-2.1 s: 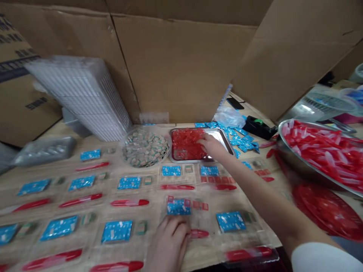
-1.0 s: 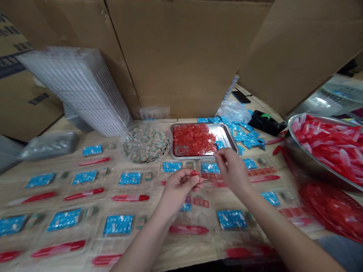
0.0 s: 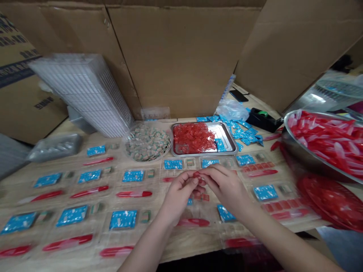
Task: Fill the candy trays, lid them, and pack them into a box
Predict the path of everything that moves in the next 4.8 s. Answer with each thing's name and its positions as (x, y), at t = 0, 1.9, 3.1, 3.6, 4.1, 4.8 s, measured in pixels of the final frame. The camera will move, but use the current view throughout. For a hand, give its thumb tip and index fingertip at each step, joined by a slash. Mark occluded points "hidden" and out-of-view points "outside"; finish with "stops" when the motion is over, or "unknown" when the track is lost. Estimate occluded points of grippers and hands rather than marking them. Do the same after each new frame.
bunch of red candy packets: (199, 178) (220, 202) (235, 216) (217, 214) (211, 211) (189, 219)
left hand: (202, 178)/(202, 177) (219, 197)/(231, 194) (234, 218)/(225, 209) (229, 220)/(224, 205) (217, 217)/(212, 201) (189, 216)/(187, 215)

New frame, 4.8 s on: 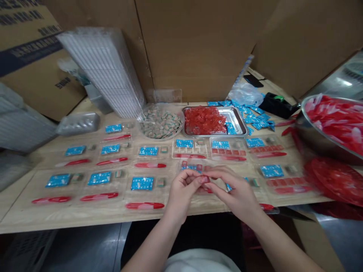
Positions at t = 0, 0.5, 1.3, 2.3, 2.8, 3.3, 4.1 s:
clear compartment tray with red candies: (196, 167) (196, 167) (196, 167) (196, 167) (196, 167) (196, 167) (194, 157)
bunch of red candy packets: (204, 180) (203, 181) (202, 185) (194, 177) (191, 173) hidden hidden
left hand: (204, 178)/(201, 178) (197, 182)/(206, 180) (195, 181)/(195, 181) (191, 191)/(195, 187) (191, 175)/(193, 173) (188, 188)/(191, 186) (182, 142)/(183, 139)
right hand: (208, 183)/(204, 177) (208, 184)/(203, 180) (206, 185)/(204, 181) (191, 165)/(193, 166) (193, 170)/(191, 172) (192, 166)/(193, 167) (216, 156)/(213, 149)

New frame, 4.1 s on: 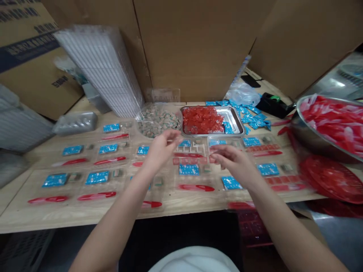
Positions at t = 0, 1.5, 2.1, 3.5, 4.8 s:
clear compartment tray: hidden (157, 111) (181, 157) (192, 172) (188, 171)
left hand: (180, 141)/(180, 138) (180, 179)/(182, 166) (171, 156)/(170, 154) (192, 193)/(197, 185) (189, 192)/(195, 183)
right hand: (213, 155)/(211, 148) (164, 120)/(154, 116) (193, 157)/(192, 158) (198, 168)/(191, 169) (192, 161)/(193, 164)

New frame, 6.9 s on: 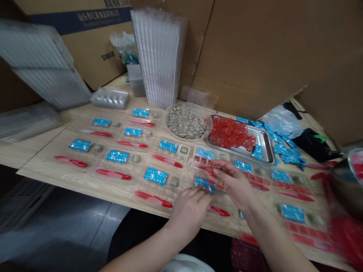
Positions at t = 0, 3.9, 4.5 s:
few red candy packets: (210, 172) (214, 210) (197, 202)
left hand: (207, 204)/(214, 197) (175, 228)/(176, 221) (190, 208)/(198, 200)
right hand: (215, 169)/(213, 164) (216, 212)/(210, 209) (199, 208)/(199, 206)

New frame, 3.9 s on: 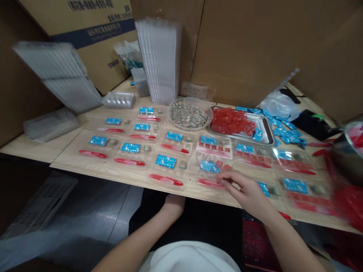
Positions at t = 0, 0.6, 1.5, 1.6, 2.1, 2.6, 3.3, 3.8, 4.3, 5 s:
few red candy packets: (220, 180) (204, 172) (221, 172) (233, 161) (215, 160) hidden hidden hidden hidden hidden
handful of red candy packets: hidden hidden hidden hidden hidden (230, 130) (217, 161) (210, 168) (242, 196) (222, 175)
left hand: (187, 206)/(187, 201) (199, 177)/(205, 171) (217, 172)/(215, 177) (214, 174)/(214, 178) (217, 180)/(216, 184) (206, 176)/(216, 174) (219, 160)/(215, 160) (205, 158)/(203, 160) (167, 139)/(164, 142) (224, 170)/(221, 175)
right hand: (222, 180)/(216, 180) (207, 176)/(206, 175) (230, 171)/(224, 169) (235, 164)/(232, 162) (214, 161)/(213, 162) (230, 131)/(227, 129) (221, 166)/(224, 164) (219, 171)/(221, 173) (234, 193)/(244, 196) (224, 175)/(221, 170)

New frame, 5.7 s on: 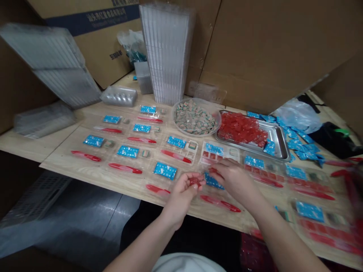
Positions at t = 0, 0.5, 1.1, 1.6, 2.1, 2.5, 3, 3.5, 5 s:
handful of red candy packets: (195, 182) (197, 183) (196, 182) (197, 182) (196, 181) (209, 184) (206, 188) (203, 191) (217, 193)
left hand: (201, 184)/(200, 175) (206, 184)/(200, 178) (203, 183)/(199, 177) (206, 185)/(199, 180) (204, 184)/(199, 180) (213, 190)/(217, 182) (212, 197)/(215, 192) (207, 193)/(207, 188) (215, 198)/(215, 190)
right hand: (212, 172)/(212, 174) (214, 169)/(210, 171) (214, 182)/(215, 179) (214, 173)/(215, 174) (216, 174)/(211, 172) (220, 179)/(216, 174) (222, 180)/(218, 175) (216, 182)/(213, 173) (221, 202)/(219, 203)

